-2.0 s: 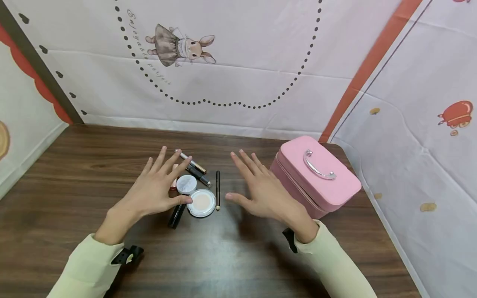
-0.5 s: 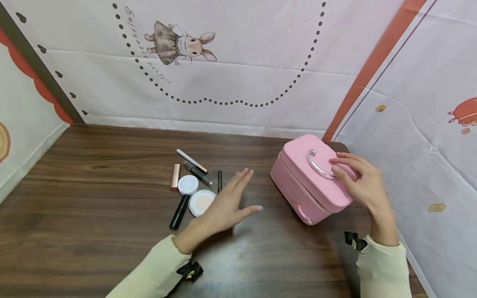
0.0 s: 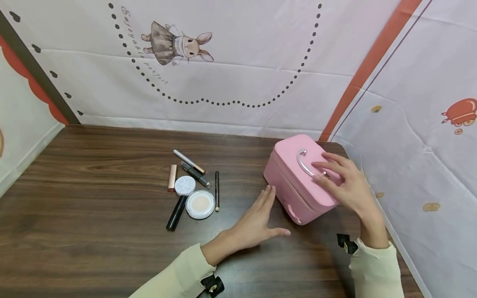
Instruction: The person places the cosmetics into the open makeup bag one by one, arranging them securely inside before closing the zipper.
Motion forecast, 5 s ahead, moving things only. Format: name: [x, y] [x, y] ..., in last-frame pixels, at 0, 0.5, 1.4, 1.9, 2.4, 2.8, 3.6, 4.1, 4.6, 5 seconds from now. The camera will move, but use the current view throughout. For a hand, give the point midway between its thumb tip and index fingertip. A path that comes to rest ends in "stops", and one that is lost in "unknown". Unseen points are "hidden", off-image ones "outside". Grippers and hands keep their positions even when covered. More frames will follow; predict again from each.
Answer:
pink makeup case with silver handle: [303, 179] [285, 179] [261, 178] [260, 179] [261, 179] [263, 177] [273, 176] [278, 179] stops
left hand: [279, 209] [270, 205] [247, 197] [246, 195] [245, 195] [250, 195] [250, 192] [250, 192] [247, 191] [235, 191]
right hand: [314, 172] [292, 176] [261, 180] [258, 175] [270, 167] [283, 162] [321, 143] [328, 151] [332, 156] [333, 159]

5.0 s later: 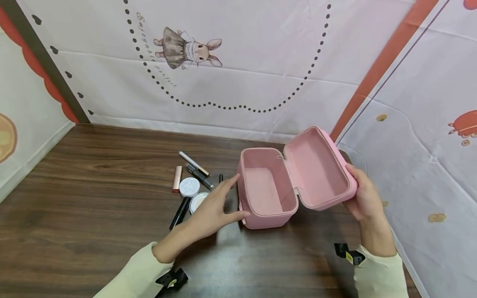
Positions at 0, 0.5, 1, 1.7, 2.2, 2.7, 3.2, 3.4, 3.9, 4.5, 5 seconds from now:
small round white jar: [189, 187] [189, 187] [189, 187] [189, 187] [191, 185] [192, 185] [192, 183] [196, 183] [205, 177] [231, 164] [251, 154]
left hand: [240, 193] [211, 184] [193, 181] [188, 184] [189, 187] [190, 187] [191, 183] [193, 183] [202, 177] [228, 165] [249, 155]

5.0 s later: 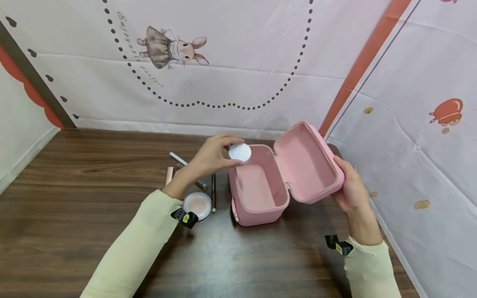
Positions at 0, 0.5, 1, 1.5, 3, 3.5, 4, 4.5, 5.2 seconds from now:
small round white jar: [239, 152] [254, 155] [261, 160] [265, 155] [261, 173] [261, 174] [263, 171] [263, 170] [257, 168]
left hand: [239, 153] [255, 156] [263, 161] [265, 155] [256, 174] [256, 176] [256, 175] [257, 172] [247, 164]

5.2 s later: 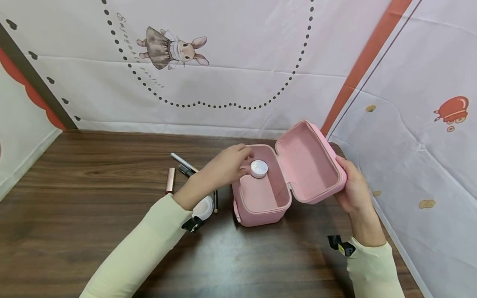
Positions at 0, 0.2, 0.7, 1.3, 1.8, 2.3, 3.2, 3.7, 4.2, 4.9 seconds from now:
round clear-lidded powder compact: [203, 208] [203, 208] [203, 208] [203, 208] [197, 206] [198, 207] [198, 208] [198, 208] [197, 201] [214, 188]
left hand: [249, 165] [239, 166] [211, 179] [200, 206] [199, 211] [199, 210] [200, 209] [200, 209] [198, 204] [215, 191]

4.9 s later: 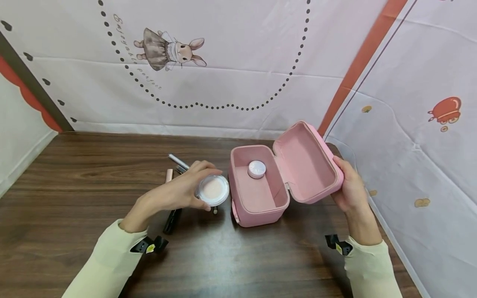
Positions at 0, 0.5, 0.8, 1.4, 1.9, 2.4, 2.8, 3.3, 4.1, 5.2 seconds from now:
round clear-lidded powder compact: [213, 190] [231, 180] [245, 177] [255, 176] [261, 175] [266, 184] [265, 189] [265, 192] [265, 193] [257, 190]
left hand: [213, 192] [232, 182] [246, 179] [255, 178] [259, 178] [262, 187] [259, 191] [261, 186] [259, 192] [243, 174]

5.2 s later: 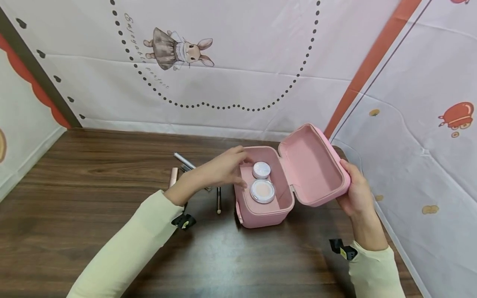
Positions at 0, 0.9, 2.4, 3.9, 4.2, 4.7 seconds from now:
left hand: [248, 175] [205, 189] [173, 180] stops

